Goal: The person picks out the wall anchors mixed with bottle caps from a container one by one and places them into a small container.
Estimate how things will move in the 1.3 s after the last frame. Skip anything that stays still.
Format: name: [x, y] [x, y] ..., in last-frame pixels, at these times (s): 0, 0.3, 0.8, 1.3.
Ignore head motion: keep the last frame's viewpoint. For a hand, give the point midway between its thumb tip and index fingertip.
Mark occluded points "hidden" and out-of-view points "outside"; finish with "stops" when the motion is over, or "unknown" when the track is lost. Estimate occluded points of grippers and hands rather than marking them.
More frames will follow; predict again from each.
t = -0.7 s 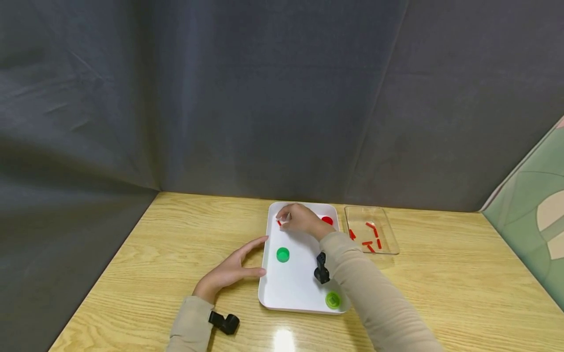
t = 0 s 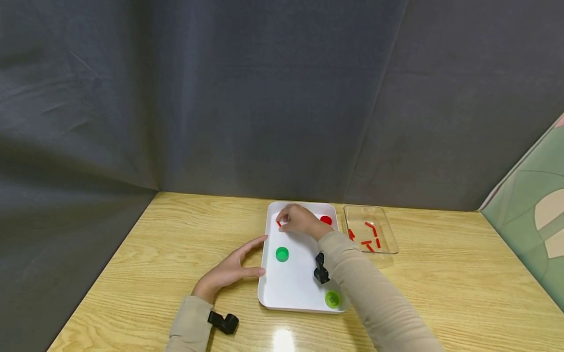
small red wall anchor: [279, 224] [280, 222] [284, 216] [287, 216]

